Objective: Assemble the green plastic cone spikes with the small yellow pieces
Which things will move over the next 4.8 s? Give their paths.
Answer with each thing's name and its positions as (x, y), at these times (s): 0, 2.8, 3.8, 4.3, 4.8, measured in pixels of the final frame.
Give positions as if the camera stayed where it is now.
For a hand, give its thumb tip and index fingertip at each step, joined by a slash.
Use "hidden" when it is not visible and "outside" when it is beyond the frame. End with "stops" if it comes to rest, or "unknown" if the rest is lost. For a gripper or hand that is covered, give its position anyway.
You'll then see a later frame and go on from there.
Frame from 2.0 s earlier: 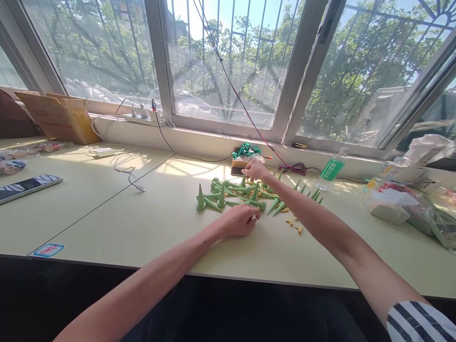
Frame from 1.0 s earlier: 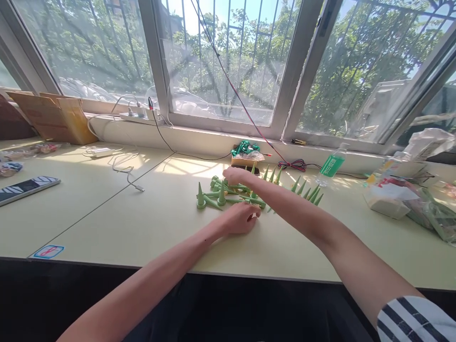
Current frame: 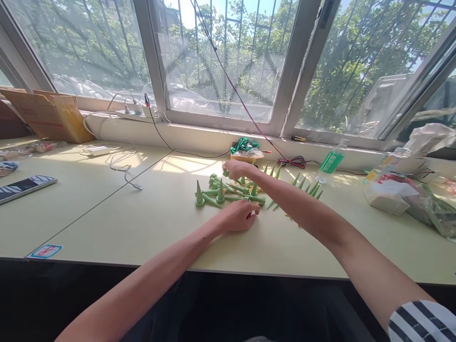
left hand: (253, 216)/(258, 218) (263, 217)/(260, 216) stops

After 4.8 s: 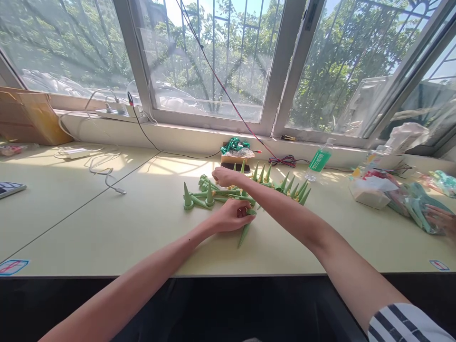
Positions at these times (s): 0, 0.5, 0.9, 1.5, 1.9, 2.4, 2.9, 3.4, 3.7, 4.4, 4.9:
green plastic cone spike: (244, 230) (244, 231) (244, 229) (245, 211) (242, 204) (242, 202) (243, 203) (242, 203) (241, 206) (239, 205) (237, 204)
small yellow plastic piece: hidden hidden hidden (261, 179) (252, 186) (246, 191) stops
left hand: (253, 218)/(251, 216) (255, 218)/(252, 216) (254, 216)/(251, 215) (251, 200)/(246, 200) (245, 189)/(240, 194) (244, 189)/(238, 196) (244, 189)/(241, 196) (245, 190)/(240, 200) (245, 192)/(240, 201) (249, 200)/(237, 204) (247, 196)/(236, 200)
right hand: (222, 185)/(219, 184) (223, 187)/(220, 186) (222, 182)/(220, 182) (262, 180)/(260, 174) (253, 188)/(251, 189) (248, 190)/(248, 194) (248, 191)/(249, 195) (246, 193)/(247, 198) (245, 193)/(248, 200) (246, 191)/(253, 204) (246, 193)/(250, 205)

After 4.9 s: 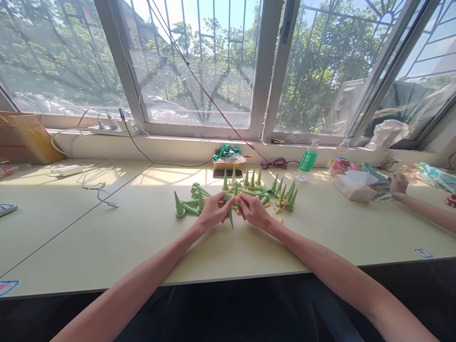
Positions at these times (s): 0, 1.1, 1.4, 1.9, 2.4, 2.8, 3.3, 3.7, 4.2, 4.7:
green plastic cone spike: (229, 209) (226, 214) (228, 212) (231, 211) (229, 207) (229, 209) (230, 202) (229, 197) (232, 195) (235, 192)
left hand: (238, 201)/(228, 206) (233, 197)/(224, 209) (233, 195)/(227, 209) (234, 199)/(229, 206) (231, 194)/(228, 203) (234, 197)/(229, 205) (229, 192)/(227, 193) (227, 188)/(228, 212) (235, 199)/(233, 206) (234, 196)/(231, 198)
right hand: (237, 198)/(241, 210) (236, 204)/(238, 213) (237, 202)/(241, 213) (238, 196)/(244, 211) (235, 199)/(236, 202) (235, 200)/(242, 209) (238, 195)/(242, 206) (238, 196)/(239, 203) (241, 194)/(245, 205) (243, 190)/(244, 202)

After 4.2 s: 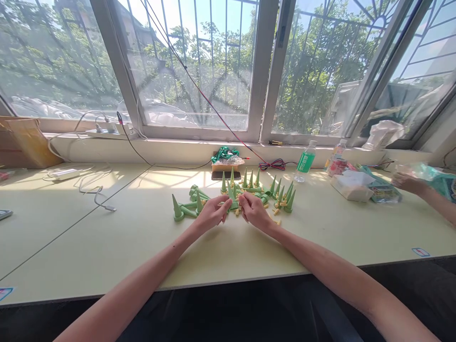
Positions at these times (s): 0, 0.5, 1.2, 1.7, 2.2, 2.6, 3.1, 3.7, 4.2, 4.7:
left hand: (233, 201)/(232, 208) (233, 198)/(230, 200) (235, 201)/(232, 212) (229, 195)/(227, 208) (227, 196)/(226, 213) (226, 192)/(228, 201) (225, 188)/(230, 199) (232, 198)/(238, 192) (222, 187)/(227, 203) (232, 196)/(232, 207)

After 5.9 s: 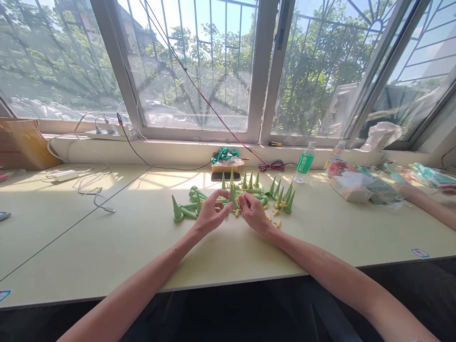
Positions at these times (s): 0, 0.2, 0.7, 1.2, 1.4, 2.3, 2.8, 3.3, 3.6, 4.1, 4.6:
left hand: (233, 203)/(231, 198) (227, 194)/(225, 208) (230, 197)/(230, 210) (231, 198)/(231, 211) (232, 200)/(231, 211) (232, 198)/(229, 210) (231, 202)/(228, 210) (235, 209)/(233, 203) (230, 197)/(232, 203) (231, 200)/(230, 201) (232, 200)/(229, 199)

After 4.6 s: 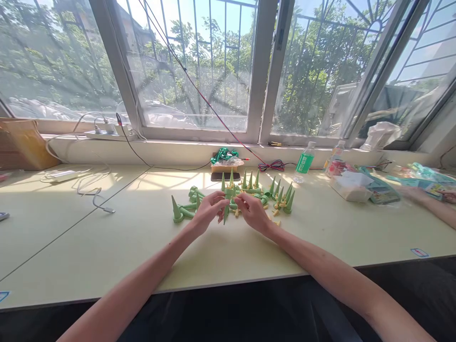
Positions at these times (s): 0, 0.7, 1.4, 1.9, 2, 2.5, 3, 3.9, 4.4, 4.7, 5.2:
left hand: (232, 200)/(229, 199) (233, 205)/(229, 199) (232, 205)/(230, 199) (233, 209)/(232, 195) (233, 208)/(232, 195) (229, 195)/(227, 206) (229, 200)/(227, 203) (233, 205)/(234, 198) (228, 195)/(226, 199) (229, 197)/(227, 209) (232, 201)/(228, 209)

